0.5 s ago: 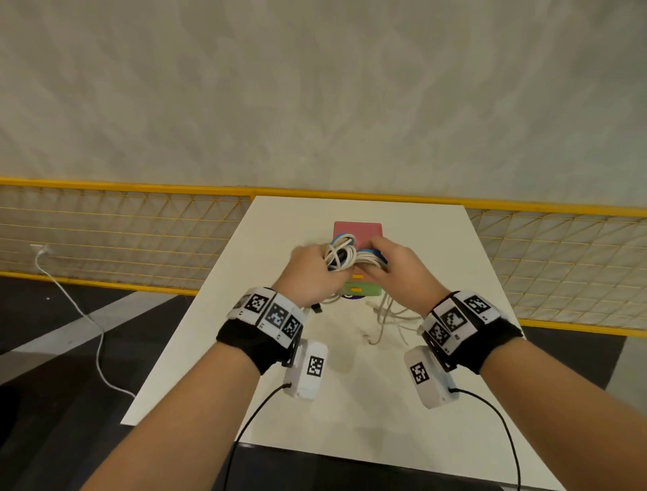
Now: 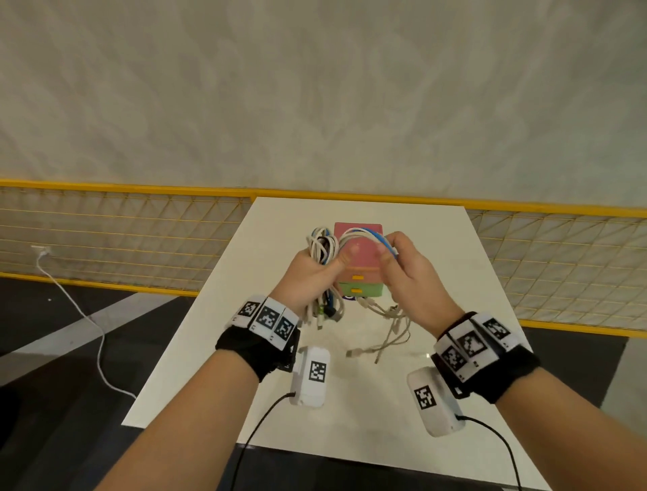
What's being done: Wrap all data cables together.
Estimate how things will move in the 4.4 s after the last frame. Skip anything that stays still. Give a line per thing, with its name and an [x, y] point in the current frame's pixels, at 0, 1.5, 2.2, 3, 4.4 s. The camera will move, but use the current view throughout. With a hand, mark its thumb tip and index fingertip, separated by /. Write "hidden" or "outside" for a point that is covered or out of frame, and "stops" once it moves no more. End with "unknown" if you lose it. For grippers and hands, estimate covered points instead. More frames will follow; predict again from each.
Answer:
bundle of white and blue data cables: [334, 261] [351, 289] [333, 283] [349, 279] [307, 269]
left hand: [359, 242]/[343, 269] [387, 291]/[373, 283] [362, 274]/[345, 299] [380, 281]/[366, 264] [333, 260]/[325, 259]
right hand: [378, 245]/[375, 254] [367, 284]/[363, 273] [378, 295]/[370, 270] [368, 256]/[342, 269] [334, 275]/[325, 263]

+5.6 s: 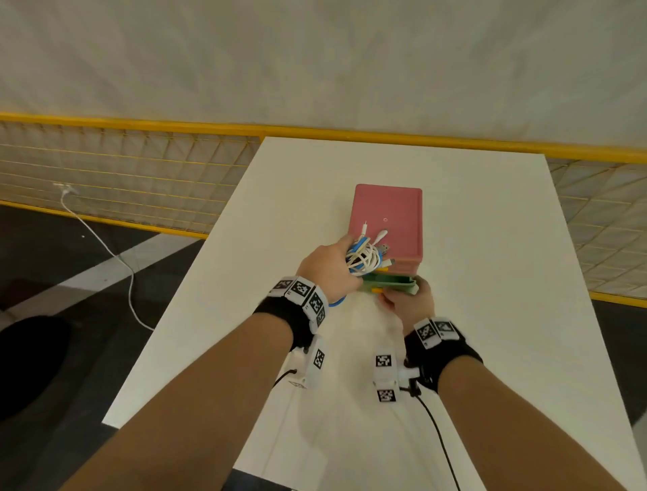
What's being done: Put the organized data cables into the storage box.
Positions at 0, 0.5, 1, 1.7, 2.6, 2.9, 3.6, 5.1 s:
bundle of white and blue data cables: [362, 259] [363, 262] [381, 304] [367, 296] [383, 293] [386, 293] [387, 298] [373, 277]
green plastic drawer with yellow handle: [386, 282] [378, 300] [381, 306] [381, 306] [381, 306] [381, 306] [381, 306] [378, 284]
left hand: [363, 276]/[361, 246] [361, 281]/[361, 251] [364, 305]/[369, 290] [378, 298]/[373, 283] [382, 311]/[368, 299] [387, 316]/[363, 278] [385, 308]/[386, 309] [362, 258]/[369, 233]
right hand: [382, 292]/[399, 281] [404, 288]/[415, 270] [407, 316]/[424, 275] [385, 319]/[394, 279] [394, 320]/[393, 279] [397, 319]/[394, 280] [400, 330]/[393, 316] [394, 302]/[385, 296]

